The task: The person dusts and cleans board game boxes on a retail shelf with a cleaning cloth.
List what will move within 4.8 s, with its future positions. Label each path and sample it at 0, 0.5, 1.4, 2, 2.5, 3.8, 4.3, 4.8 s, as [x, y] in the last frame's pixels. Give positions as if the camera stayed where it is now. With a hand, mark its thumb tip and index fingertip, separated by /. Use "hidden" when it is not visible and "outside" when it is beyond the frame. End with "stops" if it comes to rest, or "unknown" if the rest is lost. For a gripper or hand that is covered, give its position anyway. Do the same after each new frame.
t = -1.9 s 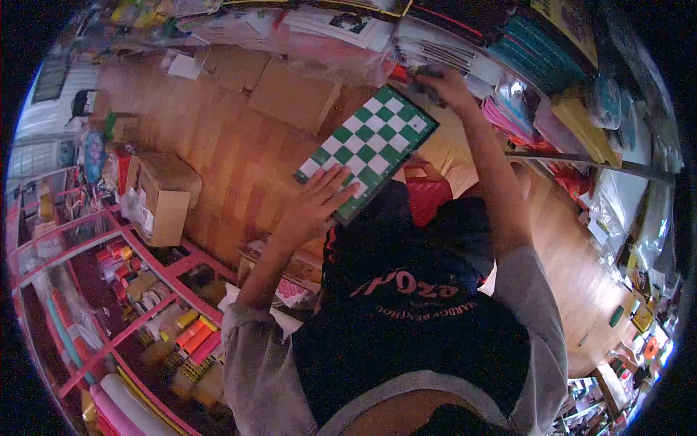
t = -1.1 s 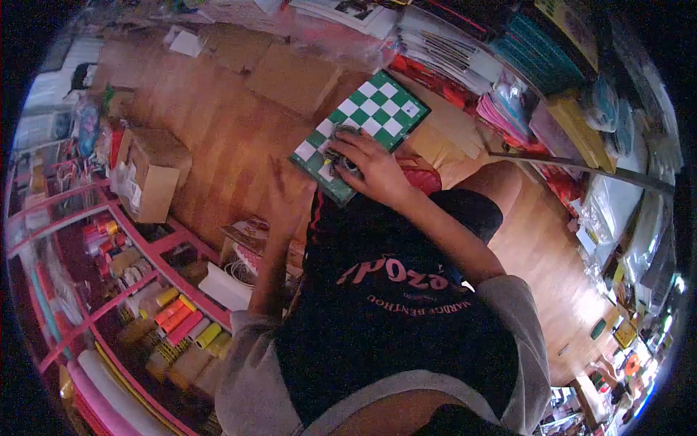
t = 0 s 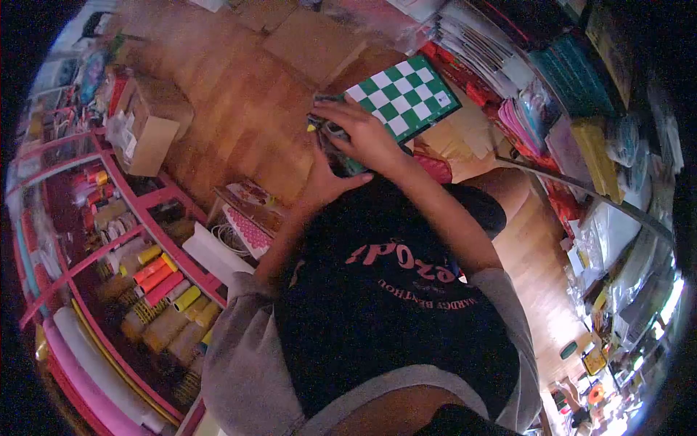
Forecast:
gray cleaning cloth: [329, 120] [354, 101] [445, 99] [378, 125] [365, 165] [439, 58] [473, 114] [518, 117]
green and white chess box: [387, 112] [385, 114] [382, 119] [385, 117] [387, 117] [389, 115] [386, 116] [393, 94]
left hand: [369, 178]/[331, 124] [360, 164]/[312, 119] [360, 171]/[320, 115] [365, 172]/[321, 112] [352, 157]/[310, 118] [345, 136]/[337, 120] [342, 134]/[334, 126] [349, 120]/[335, 84]
right hand: [329, 134]/[318, 111] [354, 106]/[346, 84] [445, 102]/[446, 81] [383, 134]/[378, 109] [370, 181]/[355, 154] [429, 63]/[427, 56] [472, 115]/[474, 98] [533, 119]/[531, 102]

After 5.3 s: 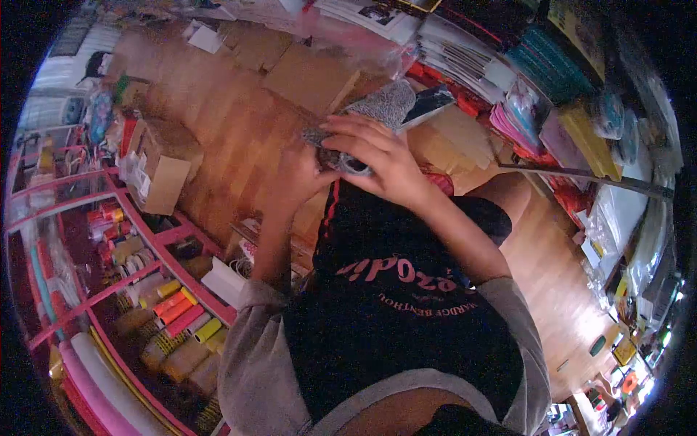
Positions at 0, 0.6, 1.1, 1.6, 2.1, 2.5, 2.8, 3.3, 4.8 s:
gray cleaning cloth: [368, 120] [371, 119] [424, 97] [476, 137] [484, 157] [472, 141] [513, 93] [391, 90] [454, 163]
green and white chess box: [381, 122] [380, 124] [374, 129] [388, 113] [386, 79] [364, 69] [389, 81] [393, 80] [549, 12]
left hand: [343, 169]/[325, 137] [345, 167]/[324, 143] [341, 167]/[319, 143] [354, 135]/[337, 92] [384, 75]/[380, 27] [342, 73]/[318, 24] [375, 94]/[347, 49] [381, 108]/[363, 64] outside
right hand: [341, 173]/[331, 142] [362, 154]/[353, 120] [424, 112]/[425, 86] [479, 137]/[483, 130] [494, 158]/[491, 152] [487, 141]/[483, 135] [513, 108]/[523, 55] [419, 127]/[397, 73] [449, 160]/[450, 154]

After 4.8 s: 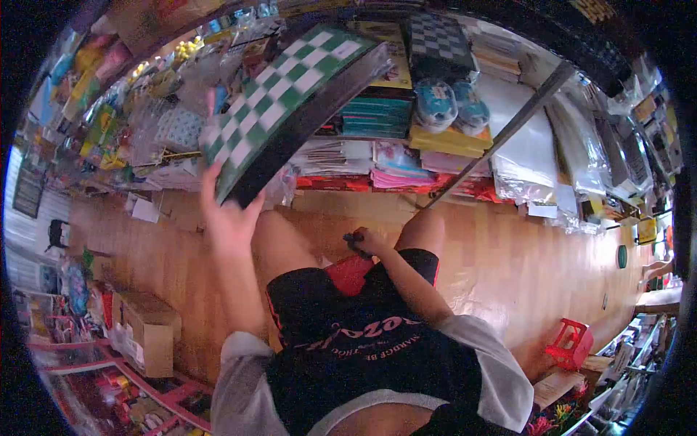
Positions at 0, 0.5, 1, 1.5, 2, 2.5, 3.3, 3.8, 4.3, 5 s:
gray cleaning cloth: [356, 242] [357, 242] [358, 241] [347, 241] [350, 240] [352, 241] [356, 246] [354, 244] [353, 246] [456, 222]
green and white chess box: [292, 109] [395, 25] [439, 34] [450, 36] [455, 38] [454, 39] [445, 36] [445, 36] [445, 36] hidden
green and white chess box: [307, 65] [307, 65] [307, 65] [307, 65] [307, 65] [307, 65] [307, 65] [305, 66] [259, 106] [370, 238]
left hand: [220, 172]/[222, 160] [384, 22]/[382, 26] [442, 28]/[436, 38] [455, 33]/[454, 60] [468, 37]/[464, 55] [464, 41]/[463, 65] [367, 84]/[343, 43] [311, 112]/[319, 73] [228, 146]/[215, 133] [314, 256]/[327, 248]
right hand: [349, 243]/[350, 237] [351, 243]/[353, 234] [352, 246]/[354, 239] [346, 241]/[345, 239] [351, 243]/[349, 238] [350, 244]/[349, 238] [351, 252]/[350, 250] [348, 251]/[352, 245] [348, 251]/[351, 242] [455, 222]/[465, 213]

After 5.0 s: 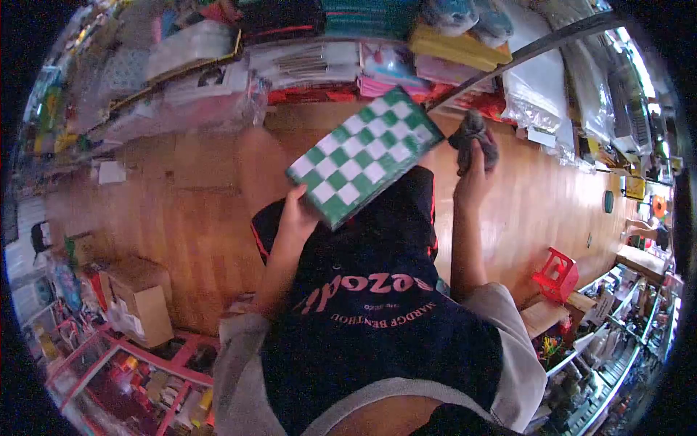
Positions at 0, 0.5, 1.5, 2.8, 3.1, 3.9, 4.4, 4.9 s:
gray cleaning cloth: [473, 142] [353, 179] [437, 145] [362, 166] [417, 153] [437, 130] [367, 169] [446, 120]
green and white chess box: [366, 156] [394, 167] [386, 170] [417, 183] [414, 191] [406, 154] [408, 154] [402, 157]
left hand: [301, 184]/[315, 172] [336, 172]/[347, 170] [337, 167]/[350, 166] [375, 216]/[367, 177] [375, 224]/[372, 191] [365, 179]/[383, 155] [336, 158]/[346, 149] [359, 163]/[349, 152]
right hand: [472, 142]/[482, 132] [356, 197]/[350, 168] [436, 155]/[431, 137] [366, 159]/[367, 145] [413, 156]/[418, 142] [430, 136]/[434, 119] [364, 196]/[350, 175] [445, 130]/[449, 112]

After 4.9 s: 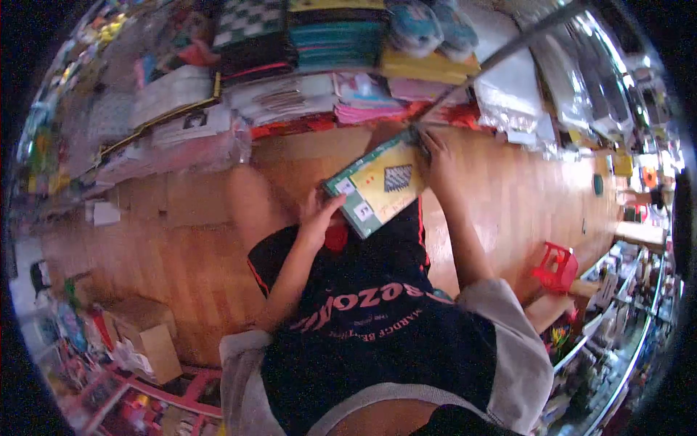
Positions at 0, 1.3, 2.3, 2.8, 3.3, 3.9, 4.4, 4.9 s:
gray cleaning cloth: [420, 140] [361, 175] [355, 171] [356, 173] [356, 176] [287, 220] [256, 170] [247, 178]
green and white chess box: [381, 183] outside outside outside outside hidden hidden hidden
green and white chess box: [251, 19] [251, 19] [251, 19] [251, 14] [246, 67] [269, 220] [271, 216] [272, 209]
left hand: [340, 195]/[330, 184] outside outside [248, 34]/[214, 36] [239, 110]/[232, 106] [251, 258]/[254, 252] [242, 257]/[256, 252] [243, 255]/[252, 245]
right hand: [420, 150]/[422, 131] [370, 162]/[359, 162] [362, 160]/[354, 161] [361, 161]/[353, 158] [360, 163]/[353, 160] [289, 232]/[279, 213] [257, 183]/[249, 165] [245, 189]/[240, 174]

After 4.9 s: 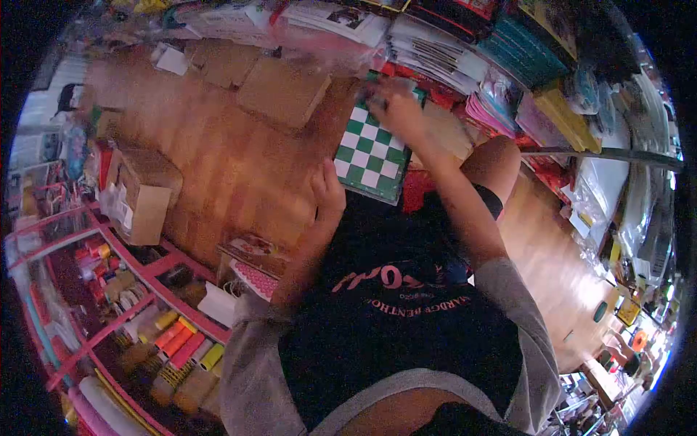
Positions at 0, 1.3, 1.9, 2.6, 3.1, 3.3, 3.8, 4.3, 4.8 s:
gray cleaning cloth: [381, 96] [367, 140] [371, 142] [360, 138] [368, 141] [369, 140] [377, 146] [372, 143] [370, 143]
green and white chess box: [379, 138] [379, 136] [385, 141] [377, 136] [386, 140] [385, 139] [393, 148] [386, 144] [383, 141]
right hand: [373, 104]/[375, 88] [522, 177]/[519, 177] [514, 190]/[510, 189] [515, 206]/[511, 204] [521, 204]/[516, 202] [516, 218]/[511, 215] [515, 195]/[509, 194] [525, 173]/[518, 171] [526, 169]/[518, 167]

